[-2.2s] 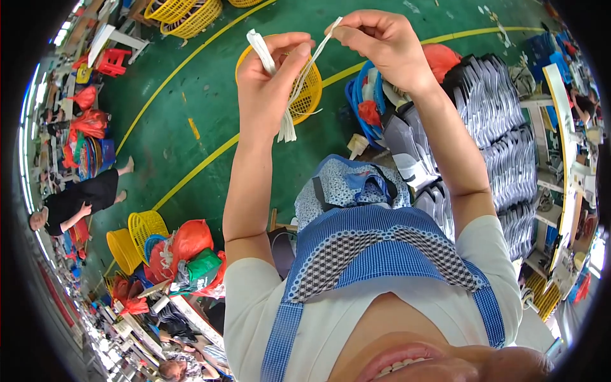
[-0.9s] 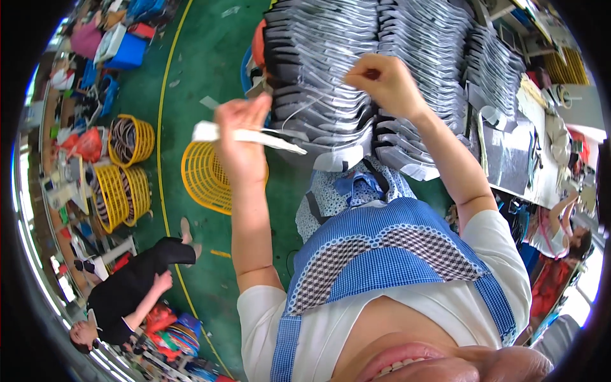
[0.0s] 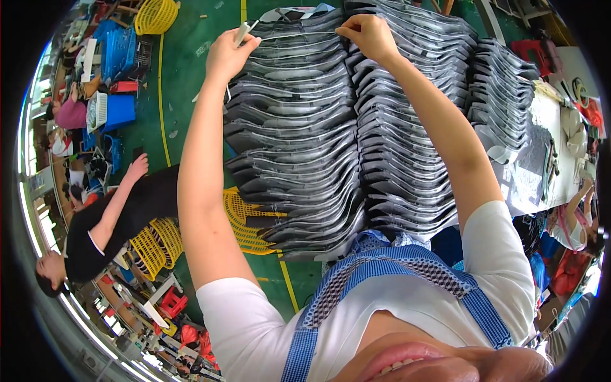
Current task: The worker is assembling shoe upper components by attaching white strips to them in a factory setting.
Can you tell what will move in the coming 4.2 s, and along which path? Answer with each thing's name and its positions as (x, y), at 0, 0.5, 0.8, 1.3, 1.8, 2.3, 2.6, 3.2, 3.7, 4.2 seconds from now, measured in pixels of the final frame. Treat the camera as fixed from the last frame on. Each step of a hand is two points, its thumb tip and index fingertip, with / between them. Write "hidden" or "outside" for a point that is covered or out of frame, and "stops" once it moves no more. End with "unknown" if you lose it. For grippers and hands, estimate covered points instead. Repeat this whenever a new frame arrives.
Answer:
bundle of white strips: (227, 55) (228, 54) (222, 57) (219, 63) (195, 143) (189, 259) (223, 299) (255, 303) (254, 303) (239, 304)
thin white strip: hidden hidden hidden (229, 47) (209, 133) hidden hidden hidden hidden (234, 291)
left hand: (260, 38)/(250, 41) (261, 46)/(256, 47) (256, 39)/(248, 39) (264, 37)/(261, 35) (212, 103)/(220, 100) (175, 248)/(180, 240) (204, 292)/(208, 286) (229, 300)/(237, 292) (240, 296)/(246, 292) (229, 292)/(234, 289)
right hand: (339, 32)/(346, 28) (336, 33)/(342, 29) (337, 29)/(346, 26) (253, 12)/(249, 15) (204, 79)/(212, 86) (172, 238)/(177, 234) (202, 286)/(205, 282) (228, 296)/(228, 297) (237, 287)/(238, 287) (230, 286)/(230, 280)

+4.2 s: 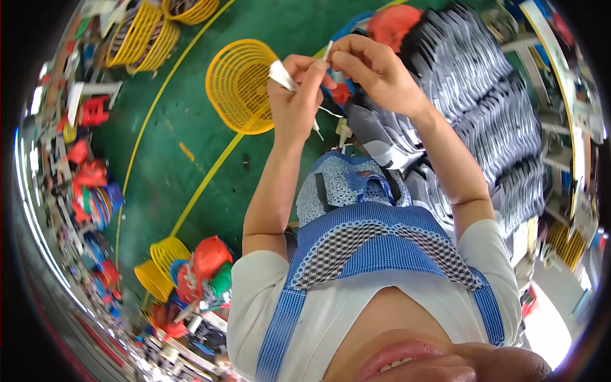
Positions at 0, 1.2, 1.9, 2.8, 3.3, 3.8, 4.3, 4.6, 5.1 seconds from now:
bundle of white strips: (295, 91) (485, 67) (454, 3) (499, 28) (503, 30) (506, 34) (502, 23) (476, 1) (495, 47)
thin white strip: (321, 72) (505, 89) (486, 44) hidden hidden hidden hidden hidden hidden
thin white strip: hidden hidden hidden (517, 40) (520, 43) (522, 45) (507, 45) (508, 54) (509, 69)
left hand: (325, 64)/(328, 70) (503, 90)/(497, 89) (473, 23)/(466, 17) (520, 42)/(513, 43) (522, 45)/(518, 47) (526, 48)/(520, 50) (513, 25)/(510, 26) outside (511, 69)/(505, 68)
right hand: (340, 60)/(334, 60) (508, 97)/(504, 96) (500, 69)/(500, 72) (524, 47)/(516, 41) (526, 49)/(520, 46) (530, 52)/(523, 48) (511, 57)/(507, 57) (523, 89)/(520, 87) (515, 73)/(511, 71)

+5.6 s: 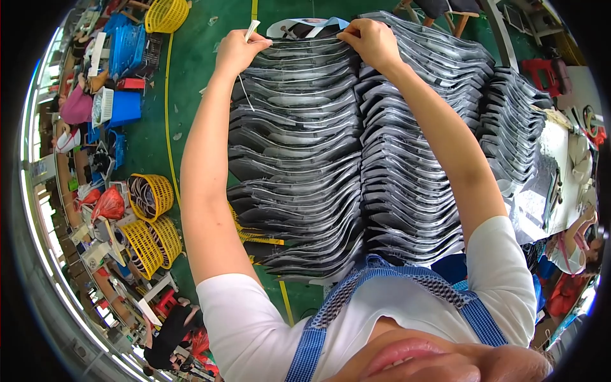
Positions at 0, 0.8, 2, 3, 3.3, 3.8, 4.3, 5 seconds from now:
bundle of white strips: (234, 53) hidden (350, 339) (308, 366) (308, 369) (310, 365) (300, 372) (305, 368)
thick tied bundle of white strips: hidden (496, 223) (341, 341) (307, 355) (306, 365) (305, 367) (297, 375) (302, 364)
left hand: (271, 43)/(262, 43) (149, 99)/(148, 98) (314, 348)/(310, 333) (298, 374)/(289, 364) (305, 369)/(297, 365) (310, 365)/(303, 357) (302, 369)/(294, 370) (301, 371)/(300, 364)
right hand: (342, 36)/(350, 33) (402, 185)/(401, 179) (334, 352)/(318, 365) (324, 364)/(328, 357) (315, 371)/(311, 368) (299, 370)/(302, 367) (326, 378)/(321, 379) (286, 353)/(278, 345)

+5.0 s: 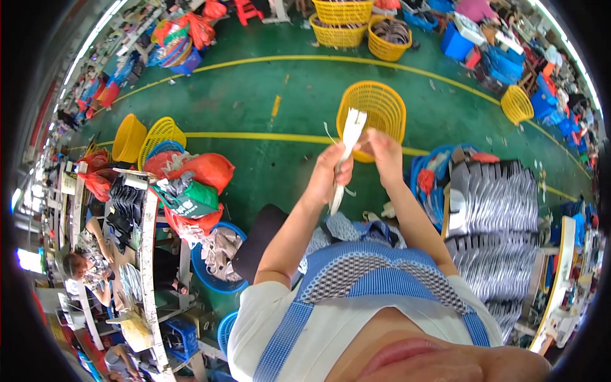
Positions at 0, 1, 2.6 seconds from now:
bundle of white strips: (346, 153) (360, 193) hidden
thick tied bundle of white strips: (348, 151) (360, 193) hidden
left hand: (342, 145)/(358, 149) (291, 202)/(291, 200) (273, 287)/(276, 289)
right hand: (373, 136)/(370, 128) (369, 218)/(370, 218) (416, 177)/(414, 179)

